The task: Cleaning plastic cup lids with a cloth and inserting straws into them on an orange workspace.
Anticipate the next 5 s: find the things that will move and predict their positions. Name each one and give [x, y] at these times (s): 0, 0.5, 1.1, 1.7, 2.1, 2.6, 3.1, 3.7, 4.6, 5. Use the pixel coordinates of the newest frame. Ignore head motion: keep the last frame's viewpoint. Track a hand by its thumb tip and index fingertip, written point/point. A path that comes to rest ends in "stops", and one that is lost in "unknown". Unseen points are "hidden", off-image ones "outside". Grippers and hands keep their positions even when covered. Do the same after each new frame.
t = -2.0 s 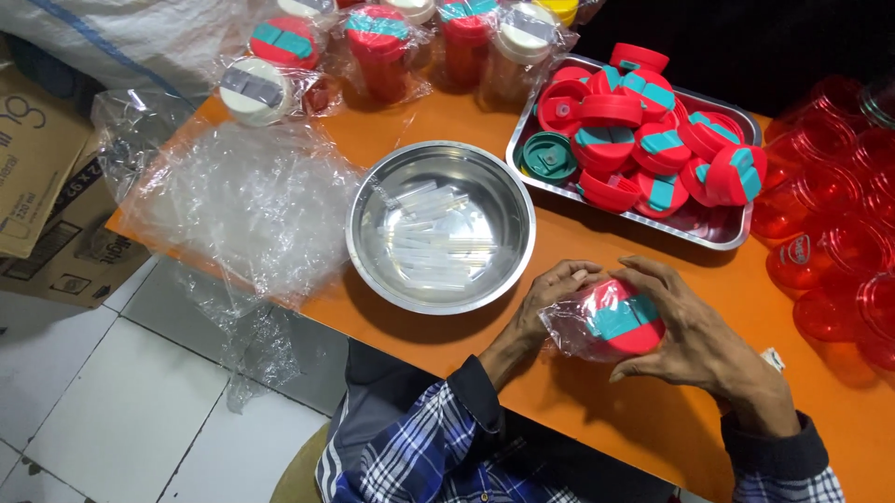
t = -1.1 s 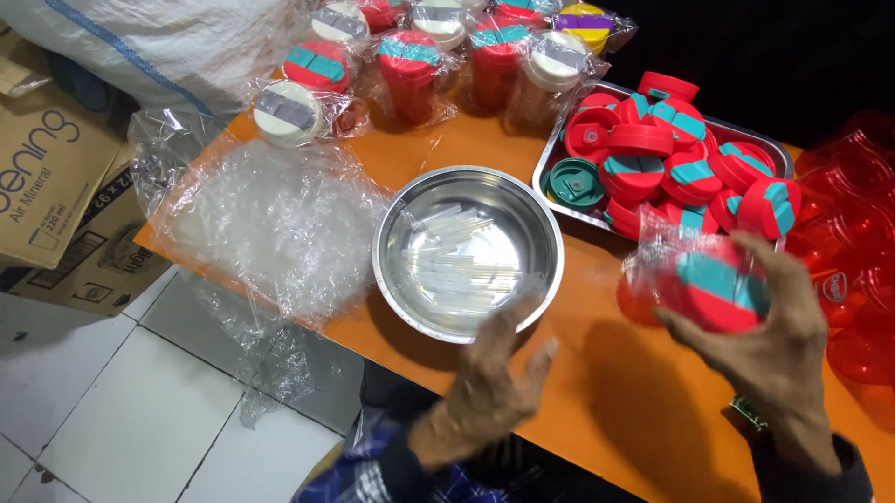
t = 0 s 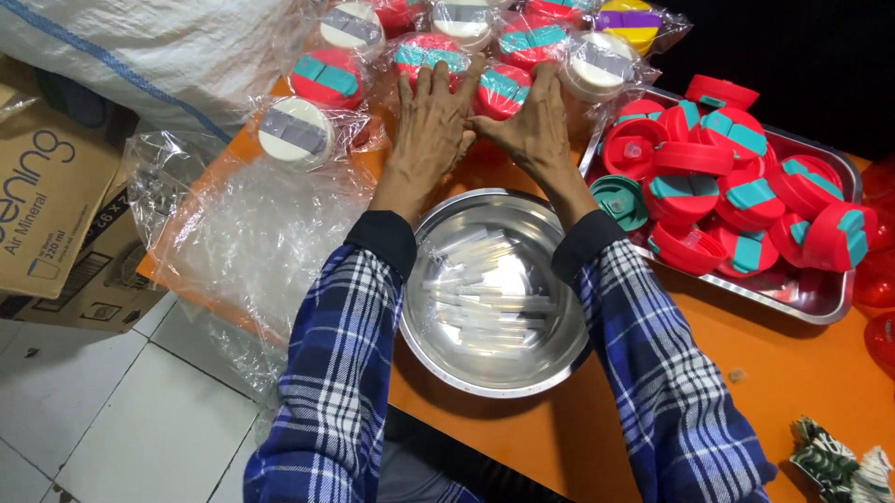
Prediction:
left hand: [469, 130]/[480, 55] [465, 127]/[477, 70] [460, 139]/[477, 70] [459, 128]/[470, 65] [449, 152]/[475, 66] [441, 141]/[473, 66] [466, 135]/[485, 61] [590, 225]/[585, 211] [869, 327]/outside outside
right hand: [468, 117]/[525, 76] [474, 123]/[520, 78] [482, 124]/[520, 67] [495, 132]/[524, 70] [492, 124]/[521, 64] [514, 142]/[553, 64] [555, 161]/[567, 162] [603, 243]/[606, 238] outside outside

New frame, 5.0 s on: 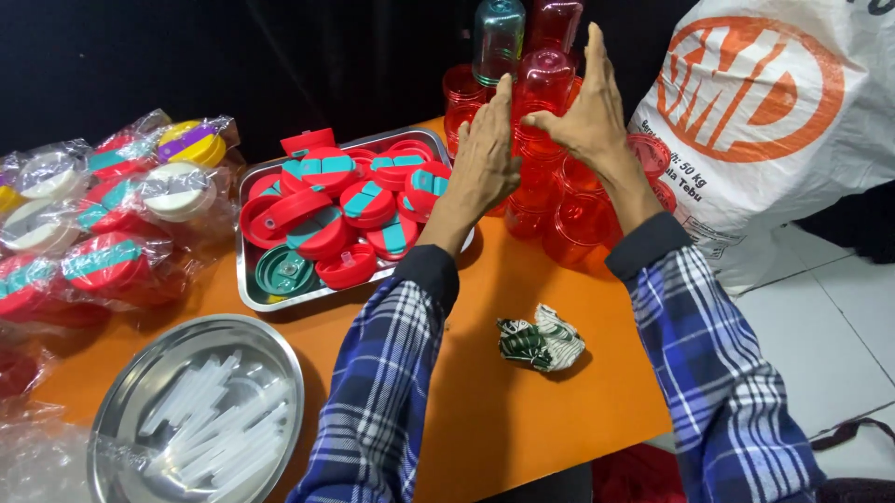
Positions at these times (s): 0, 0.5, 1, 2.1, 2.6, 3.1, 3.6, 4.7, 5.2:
translucent red plastic cup: [543, 87] [536, 68] [359, 204] [291, 362] [282, 386] [280, 375] [286, 371] [280, 384] [306, 369]
green and white leaf-print cloth: [540, 341] [540, 341] [540, 341] [354, 372] [339, 360] [262, 412] [335, 352] [343, 353] [356, 351]
left hand: [499, 163]/[505, 77] [520, 155]/[512, 71] [417, 216]/[343, 147] [289, 321]/[306, 301] [302, 334]/[305, 316] [303, 334]/[298, 310] [308, 322]/[308, 306] [291, 336]/[301, 322] [308, 329]/[320, 315]
right hand: [522, 119]/[598, 24] [516, 77]/[575, 16] [368, 220]/[379, 140] [378, 370]/[383, 363] [343, 360]/[333, 327] [273, 382]/[268, 350] [341, 416]/[341, 345] [327, 388]/[355, 364] [405, 390]/[359, 406]

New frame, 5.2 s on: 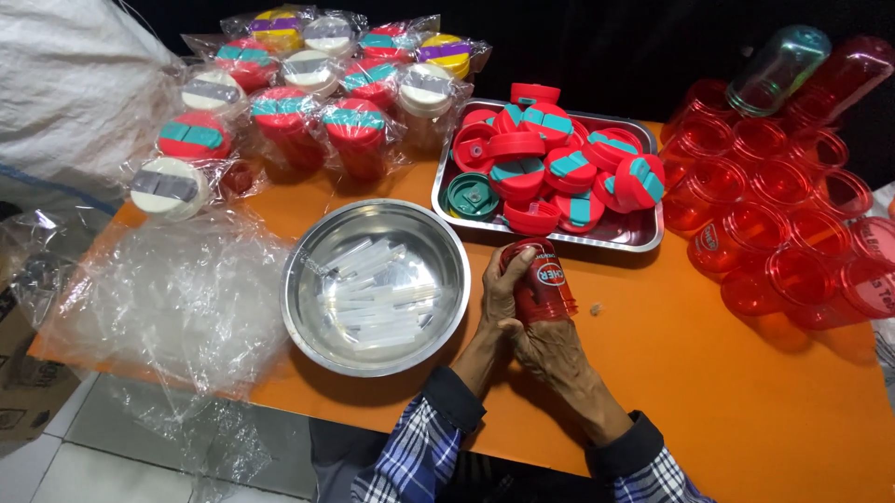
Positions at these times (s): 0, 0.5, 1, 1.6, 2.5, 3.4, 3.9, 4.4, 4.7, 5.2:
translucent red plastic cup: [538, 281] [532, 273] [527, 270] [537, 273] [545, 275] [545, 279] [552, 281] [545, 281] [530, 268] [529, 265]
green and white leaf-print cloth: [540, 293] [533, 286] [524, 285] [531, 285] [545, 289] [544, 291] [554, 294] [545, 293] [533, 277] [529, 275]
left hand: [529, 252]/[527, 248] [521, 237]/[524, 242] [516, 237]/[512, 241] [527, 236]/[526, 249] [526, 244]/[530, 251] [542, 246]/[536, 246] [534, 252]/[532, 242] [529, 247]/[523, 245] [506, 230]/[517, 236] [514, 238]/[521, 238]
right hand: [548, 351]/[514, 342] [473, 336]/[504, 275] [495, 332]/[500, 315] [485, 333]/[502, 289] [498, 343]/[515, 290] [486, 334]/[516, 266] [522, 327]/[531, 307] [499, 325]/[510, 275] [517, 312]/[515, 265] [512, 317]/[506, 288]

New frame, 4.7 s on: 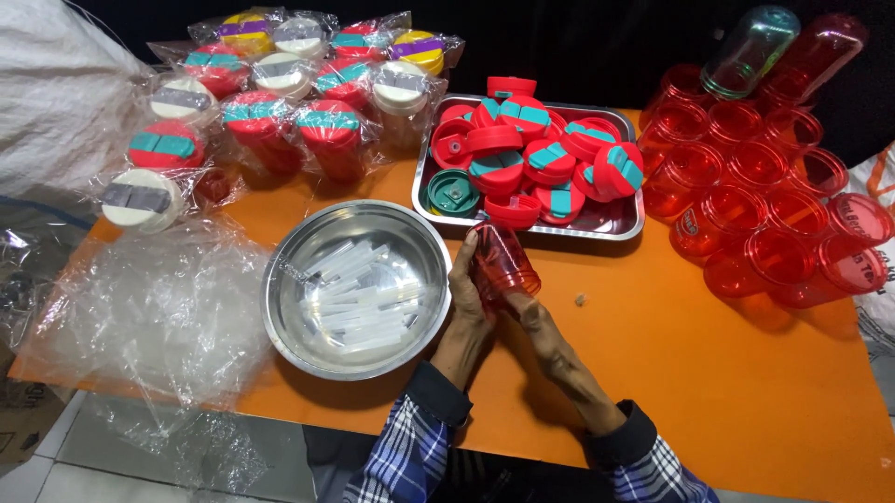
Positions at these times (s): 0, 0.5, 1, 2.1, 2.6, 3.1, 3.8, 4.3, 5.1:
green and white leaf-print cloth: [505, 270] [505, 268] [501, 304] [500, 235] [528, 222] [520, 225] [539, 217] [519, 219] [538, 211]
left hand: [477, 224]/[489, 230] [486, 232]/[494, 232] [475, 230]/[492, 228] [493, 242]/[506, 232] [499, 238]/[512, 228] [496, 241]/[514, 231] [506, 243]/[517, 231] [496, 238]/[504, 225] [507, 243]/[514, 230]
right hand: [490, 305]/[488, 259] [490, 311]/[484, 283] [494, 320]/[495, 300] [504, 276]/[501, 253] [545, 263]/[535, 236] [537, 278]/[533, 246] [551, 268]/[547, 235] [541, 271]/[536, 244] [554, 259]/[547, 231]

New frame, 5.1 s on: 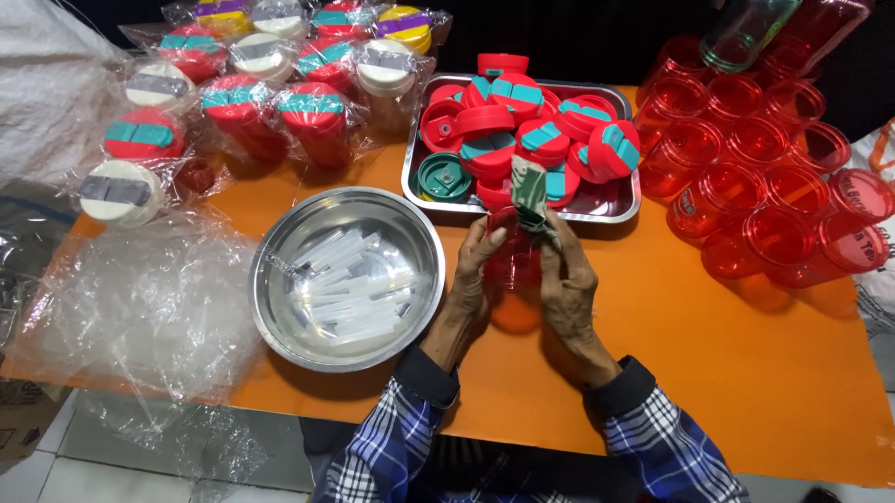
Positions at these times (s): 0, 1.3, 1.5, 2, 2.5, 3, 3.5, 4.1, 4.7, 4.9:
translucent red plastic cup: [513, 251] [510, 255] [525, 259] [528, 261] [515, 253] [514, 250] [526, 254] [548, 263] [574, 294] [624, 278]
green and white leaf-print cloth: [530, 197] [520, 204] [554, 201] [502, 210] [533, 265] [560, 313] [685, 370] [709, 356] stops
left hand: [499, 230]/[506, 217] [523, 247]/[521, 217] [547, 271]/[532, 222] [539, 275]/[535, 223] [511, 248]/[519, 223] [513, 245]/[520, 228] [520, 247]/[534, 237] [534, 243]/[541, 228] [557, 232]/[585, 273] [600, 268]/[593, 282]
right hand: [547, 246]/[539, 218] [536, 256]/[541, 221] [567, 234]/[557, 215] [544, 243]/[519, 236] [524, 264]/[513, 270] [568, 285]/[573, 293] [694, 331]/[713, 330] [615, 316]/[646, 273] [546, 322]/[587, 262] [589, 290]/[649, 255]

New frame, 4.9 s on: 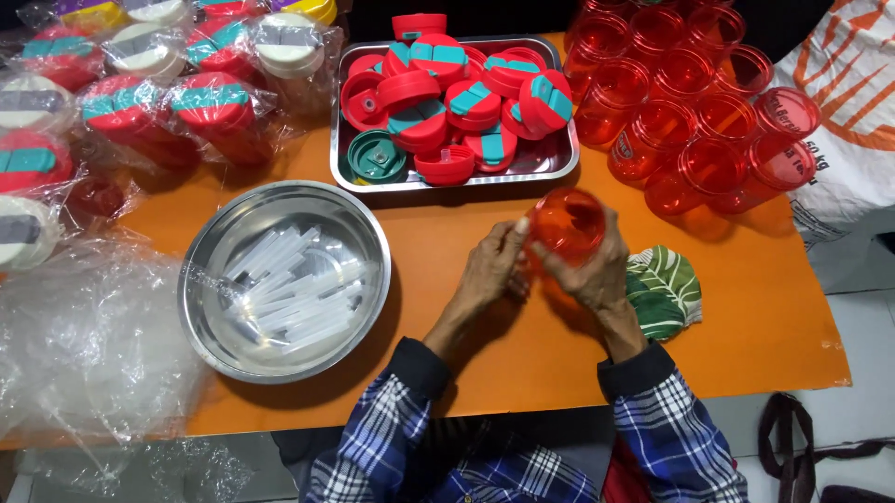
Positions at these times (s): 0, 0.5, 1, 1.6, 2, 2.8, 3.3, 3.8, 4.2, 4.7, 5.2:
translucent red plastic cup: [564, 231] [602, 204] [588, 201] stops
green and white leaf-print cloth: [660, 292] [660, 292] [660, 292] [660, 292] [660, 292] [660, 292] [660, 292] [660, 292] [635, 281] [526, 326] [467, 205]
red plastic cup lid: [443, 165] [443, 165] [443, 165] [443, 165] [441, 165] [447, 173] [433, 203] [430, 223] [434, 223] [434, 220] [444, 227]
left hand: [536, 225]/[536, 239] [573, 246]/[566, 194] [517, 242]/[511, 221] [433, 214]/[417, 174] [430, 214]/[416, 173] [422, 202]/[411, 172] [391, 206]/[419, 181] [391, 192]/[429, 194] [393, 200]/[440, 189] [393, 196]/[433, 192] [406, 198]/[434, 197]
right hand: [532, 248]/[584, 203] [576, 214]/[630, 196] [578, 219]/[675, 182] [447, 186]/[447, 155] [452, 189]/[454, 161] [445, 200]/[455, 181] [427, 236]/[443, 220] [528, 271]/[545, 250] [606, 303]/[641, 267] [521, 324]/[529, 310] [460, 220]/[460, 212]

